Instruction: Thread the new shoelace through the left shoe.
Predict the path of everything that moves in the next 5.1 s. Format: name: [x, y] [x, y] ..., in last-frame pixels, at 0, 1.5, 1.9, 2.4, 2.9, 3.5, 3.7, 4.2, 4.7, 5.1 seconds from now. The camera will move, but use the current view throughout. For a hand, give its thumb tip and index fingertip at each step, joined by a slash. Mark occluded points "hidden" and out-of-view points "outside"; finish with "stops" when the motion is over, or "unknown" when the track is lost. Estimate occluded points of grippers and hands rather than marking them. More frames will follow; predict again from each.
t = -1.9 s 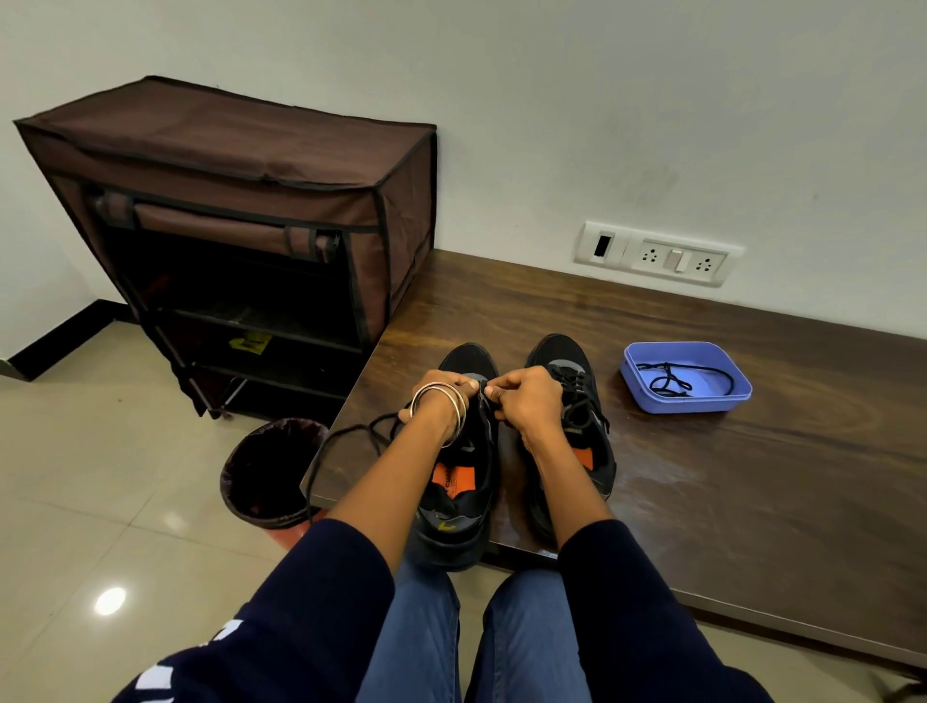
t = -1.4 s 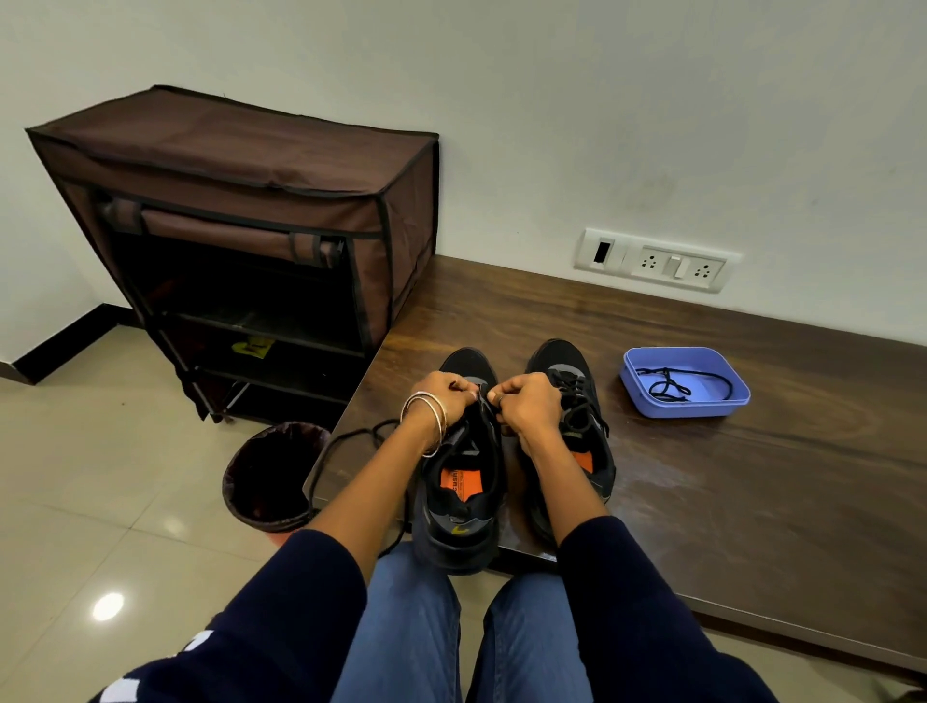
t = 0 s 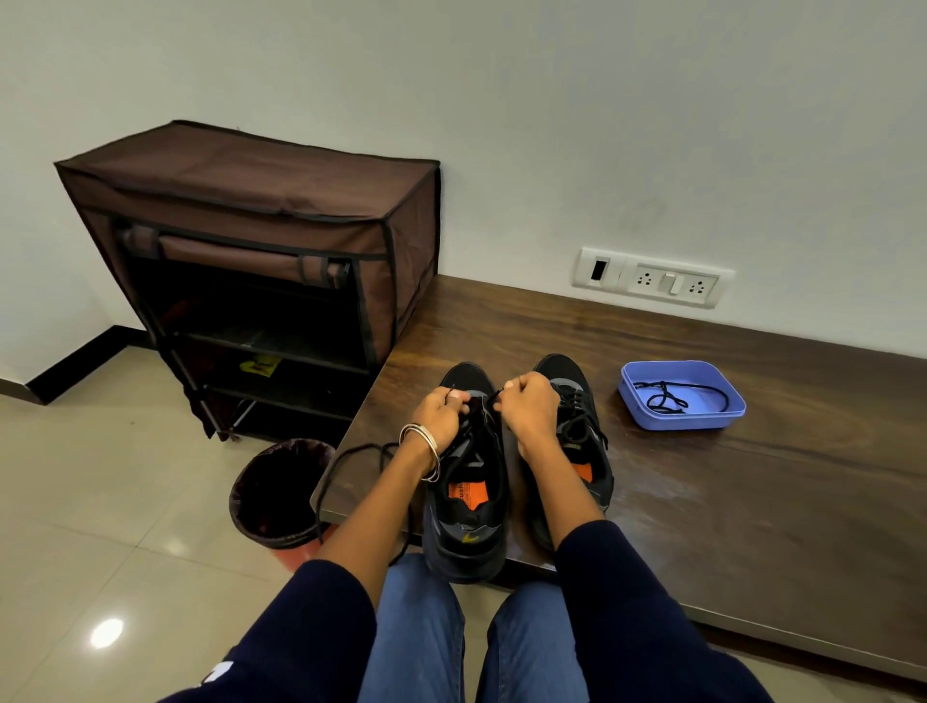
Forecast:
long black shoelace: [471, 401] [487, 348] [476, 296] [452, 331] [466, 340] [478, 288] [478, 291] [476, 354] [479, 299] [463, 300]
left hand: [457, 392]/[470, 401] [475, 258]/[497, 266] [472, 182]/[499, 181] [406, 226]/[416, 255] [493, 411]/[458, 393] [490, 363]/[491, 344] [487, 344]/[501, 356] [468, 324]/[483, 332] [476, 212]/[492, 210] [467, 204]/[492, 218]
right hand: [513, 384]/[508, 398] [455, 427]/[485, 416] [445, 355]/[490, 327] [482, 362]/[465, 373] [473, 351]/[462, 358] [476, 244]/[465, 248] [479, 249]/[472, 249] [438, 431]/[473, 417] [432, 427]/[487, 411] [458, 343]/[478, 336]

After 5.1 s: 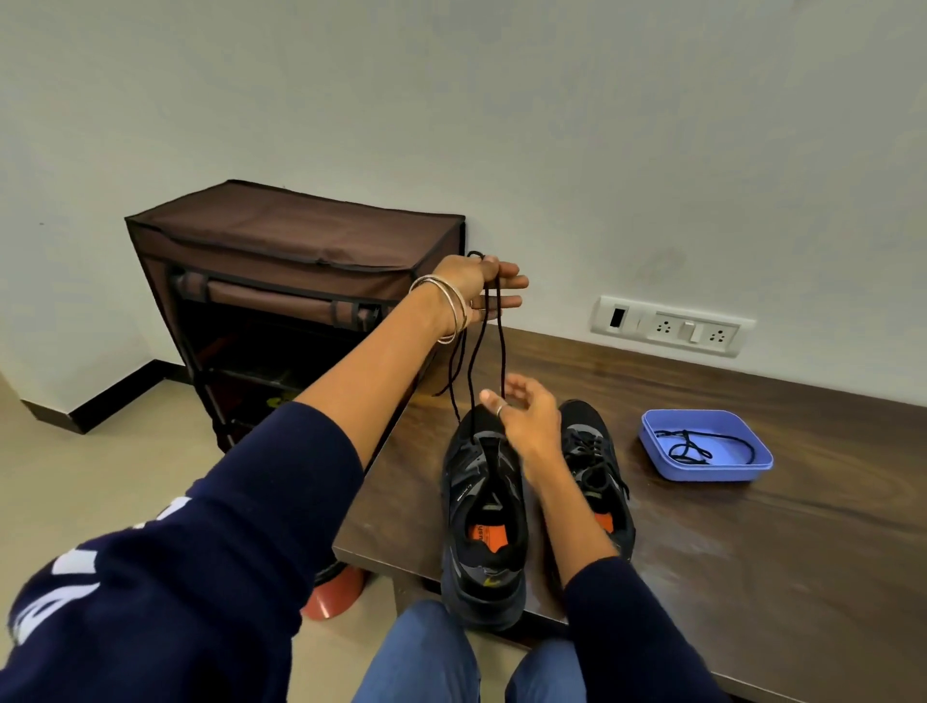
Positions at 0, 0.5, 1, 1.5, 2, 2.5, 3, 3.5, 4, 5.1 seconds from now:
long black shoelace: [485, 348] [488, 391] [504, 378] [497, 388] [465, 440] [465, 443] [467, 444] [470, 445] [470, 446] [467, 438]
left hand: [491, 261]/[514, 274] [503, 366]/[517, 357] [475, 362]/[474, 380] [442, 394]/[451, 404] [484, 396]/[474, 402] [496, 459]/[474, 456] [468, 445]/[465, 461] [468, 447]/[470, 463] [464, 442]/[464, 466] [438, 432]/[450, 440]
right hand: [479, 389]/[498, 382] [520, 355]/[510, 362] [554, 382]/[577, 362] [580, 390]/[572, 401] [486, 418]/[483, 410] [494, 449]/[488, 456] [492, 456]/[479, 464] [485, 453]/[479, 456] [484, 454]/[477, 454] [479, 451]/[502, 473]

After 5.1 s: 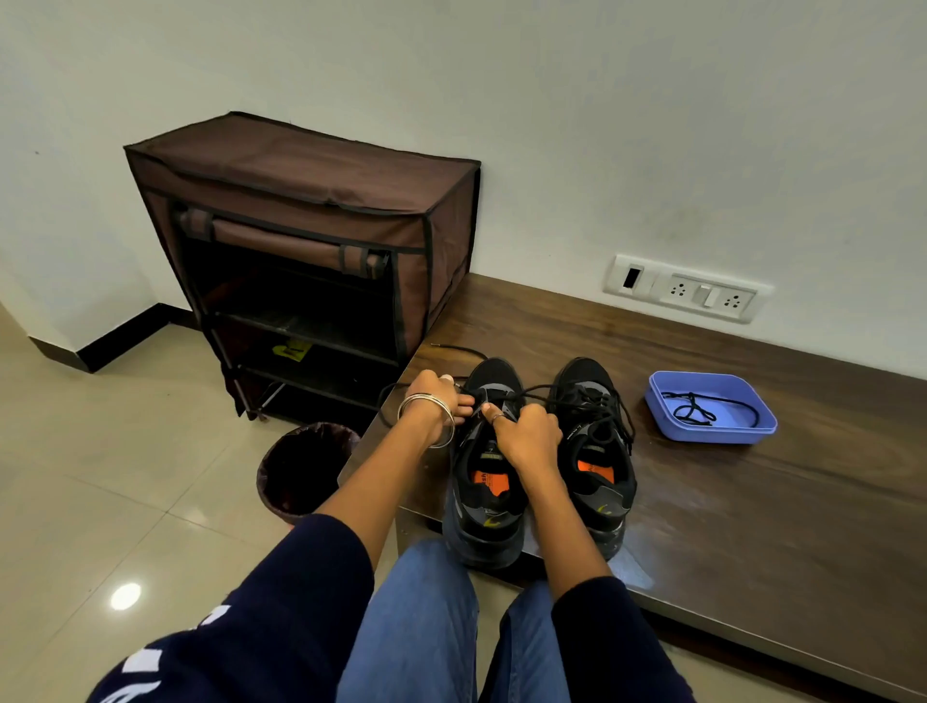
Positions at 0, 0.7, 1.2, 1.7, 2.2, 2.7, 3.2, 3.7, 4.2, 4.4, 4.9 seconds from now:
long black shoelace: [475, 388] [444, 382] [460, 388] [452, 354] [475, 392] [442, 369] [424, 401] [453, 381] [503, 346] [511, 346] [464, 325]
left hand: [447, 381]/[458, 389] [447, 335]/[450, 344] [463, 412]/[463, 408] [411, 272]/[414, 277] [474, 401]/[472, 398] [398, 335]/[416, 347] [399, 406]/[389, 420] [437, 381]/[447, 371] [522, 289]/[522, 277] [524, 322]/[523, 299] [353, 316]/[352, 311]
right hand: [487, 401]/[508, 424] [497, 412]/[516, 413] [496, 433]/[523, 411] [496, 436]/[526, 411] [500, 433]/[524, 413] [499, 436]/[530, 408] [500, 435]/[528, 410] [504, 433]/[530, 406] [559, 298]/[520, 315] [588, 269]/[563, 259] [591, 355]/[592, 339]

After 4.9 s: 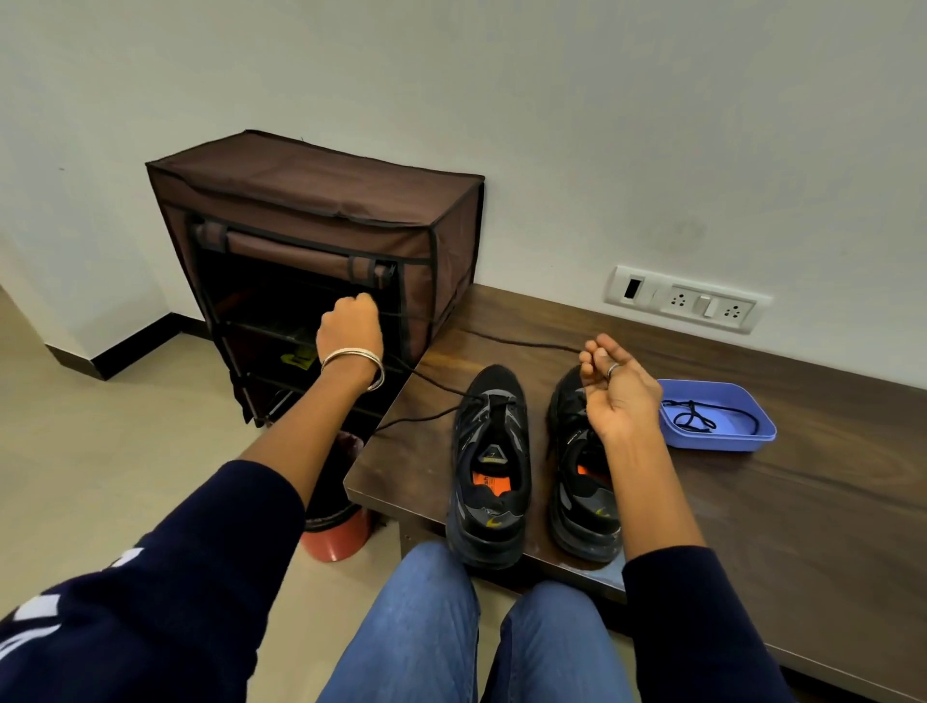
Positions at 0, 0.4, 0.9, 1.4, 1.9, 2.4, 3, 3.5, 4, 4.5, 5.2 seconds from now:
long black shoelace: [466, 332] [492, 382] [516, 369] [430, 406] [436, 408] stops
left hand: [360, 322]/[359, 319] [494, 377]/[497, 329] [517, 368]/[516, 369] [495, 401]/[494, 407] [493, 410]/[496, 425] [496, 411]/[499, 425] [497, 408]/[502, 425] [499, 405]/[501, 422] [498, 410]/[494, 421] [500, 408]/[504, 419] [498, 402]/[503, 408]
right hand: [590, 361]/[590, 346] [536, 362]/[535, 362] [530, 357]/[526, 367] [496, 418]/[513, 433] [512, 419]/[518, 441] [499, 427]/[497, 432] [508, 428]/[500, 426] [497, 426]/[492, 426] [506, 427]/[499, 432] [515, 426]/[503, 424] [506, 418]/[499, 435]

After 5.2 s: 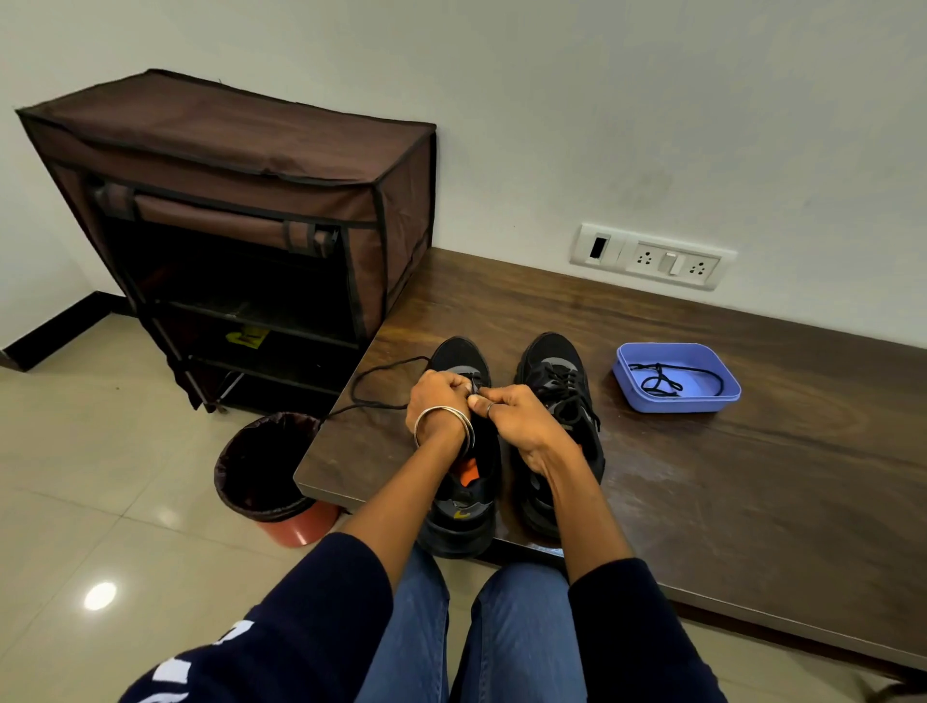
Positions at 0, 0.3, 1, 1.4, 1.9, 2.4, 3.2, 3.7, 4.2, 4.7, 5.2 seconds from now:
long black shoelace: [394, 390] [401, 388] [495, 377] [481, 390] [491, 386] [489, 364] [497, 367] [473, 377] [449, 383] stops
left hand: [460, 380]/[466, 385] [448, 382]/[453, 372] [476, 399]/[453, 359] [477, 400]/[442, 357] [477, 401]/[441, 359] [477, 408]/[420, 348] [475, 414]/[440, 387] [462, 412]/[444, 386] [437, 397]/[436, 384] [429, 396]/[433, 386] [429, 395]/[432, 385]
right hand: [468, 397]/[461, 415] [484, 381]/[481, 392] [566, 316]/[559, 312] [494, 379]/[493, 393] [497, 303]/[500, 307] [520, 341]/[517, 363] [534, 339]/[533, 309] [496, 364]/[494, 383] [463, 388]/[456, 392] [460, 395]/[458, 402] [464, 394]/[456, 400]

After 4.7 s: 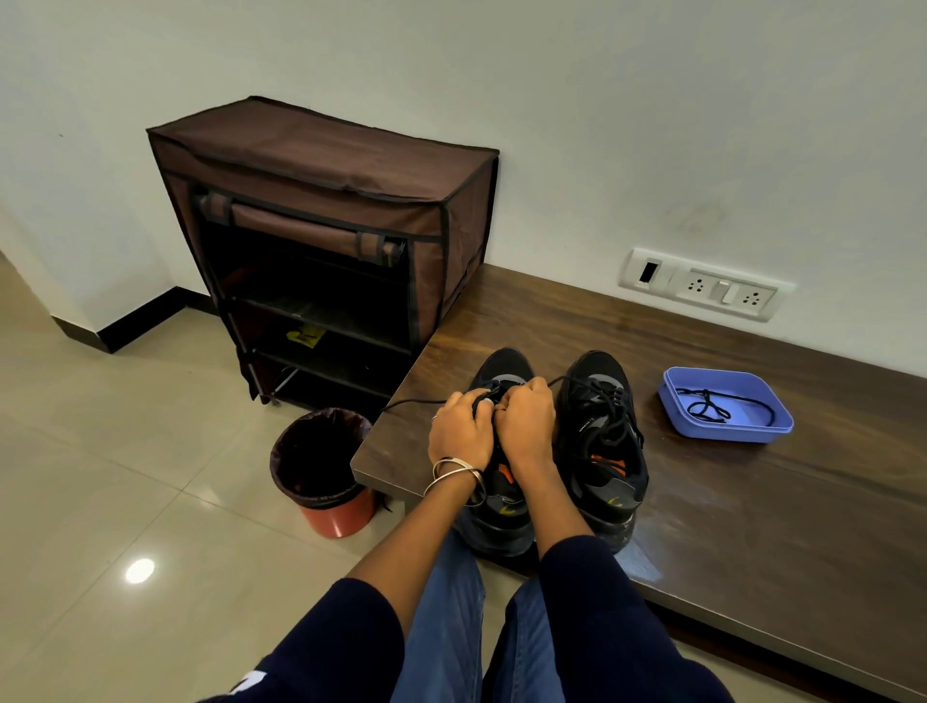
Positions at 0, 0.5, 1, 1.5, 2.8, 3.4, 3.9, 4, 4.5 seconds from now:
long black shoelace: [494, 393] [494, 392] [495, 393] [488, 388] [466, 360] [469, 389] [451, 400] [461, 398] [471, 366]
left hand: [481, 399]/[484, 391] [481, 399]/[483, 390] [488, 399]/[486, 390] [474, 383]/[474, 394] [417, 324]/[426, 318] [450, 375]/[446, 388] [430, 390]/[406, 412] [446, 386]/[423, 407] [444, 329]/[473, 336]
right hand: [509, 402]/[506, 409] [513, 401]/[504, 406] [510, 404]/[501, 411] [512, 423]/[517, 386] [516, 416]/[577, 370] [504, 422]/[579, 367] [503, 420]/[566, 364] [504, 421]/[564, 364] [511, 419]/[561, 370]

